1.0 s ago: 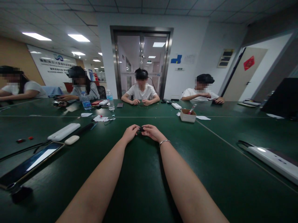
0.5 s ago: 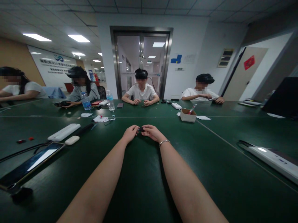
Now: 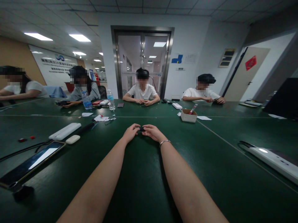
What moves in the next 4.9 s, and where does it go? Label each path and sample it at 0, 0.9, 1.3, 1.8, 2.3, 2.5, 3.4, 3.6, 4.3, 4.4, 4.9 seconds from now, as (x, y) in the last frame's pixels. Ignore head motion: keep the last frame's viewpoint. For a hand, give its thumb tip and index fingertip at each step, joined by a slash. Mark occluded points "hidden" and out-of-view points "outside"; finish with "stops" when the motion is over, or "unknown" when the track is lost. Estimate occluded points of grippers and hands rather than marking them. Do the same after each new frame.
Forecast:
left hand: (138, 128)/(140, 127) (138, 128)/(140, 127) (138, 128)/(140, 126) (139, 127)/(140, 128) (138, 127)/(140, 127) (138, 127)/(140, 127) (139, 129)/(139, 128) (139, 129)/(139, 130) (139, 127)/(139, 132) (139, 126)/(139, 132) (138, 125)/(137, 135)

